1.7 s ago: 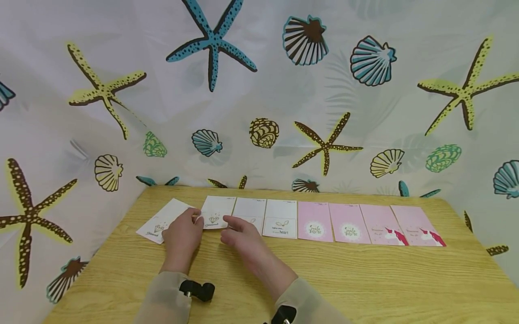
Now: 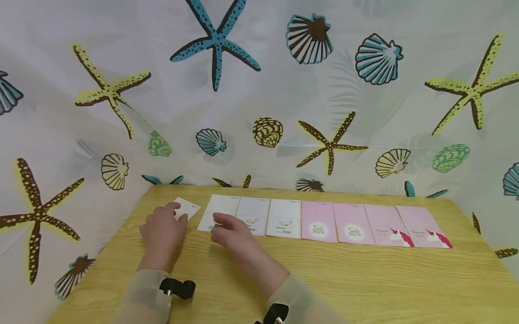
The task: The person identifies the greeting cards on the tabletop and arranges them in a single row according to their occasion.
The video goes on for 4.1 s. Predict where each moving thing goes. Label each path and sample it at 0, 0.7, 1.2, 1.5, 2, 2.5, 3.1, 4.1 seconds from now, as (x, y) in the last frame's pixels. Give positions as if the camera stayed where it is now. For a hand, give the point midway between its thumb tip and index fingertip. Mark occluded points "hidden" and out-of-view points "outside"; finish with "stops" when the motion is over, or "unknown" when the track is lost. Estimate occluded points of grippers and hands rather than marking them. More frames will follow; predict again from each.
white greeting card with gold motif: (171, 219) (171, 219) (171, 219) (171, 218) (169, 219) (179, 209) (187, 207) (192, 210)
left hand: (177, 206) (156, 211) (156, 216) (156, 215) (149, 215) (155, 206) (164, 204) (180, 204)
right hand: (203, 216) (188, 229) (190, 232) (190, 232) (189, 232) (183, 228) (191, 226) (202, 226)

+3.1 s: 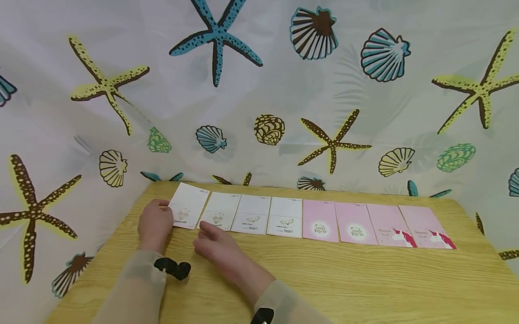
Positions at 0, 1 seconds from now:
left hand: (163, 202) (179, 202)
right hand: (190, 225) (202, 224)

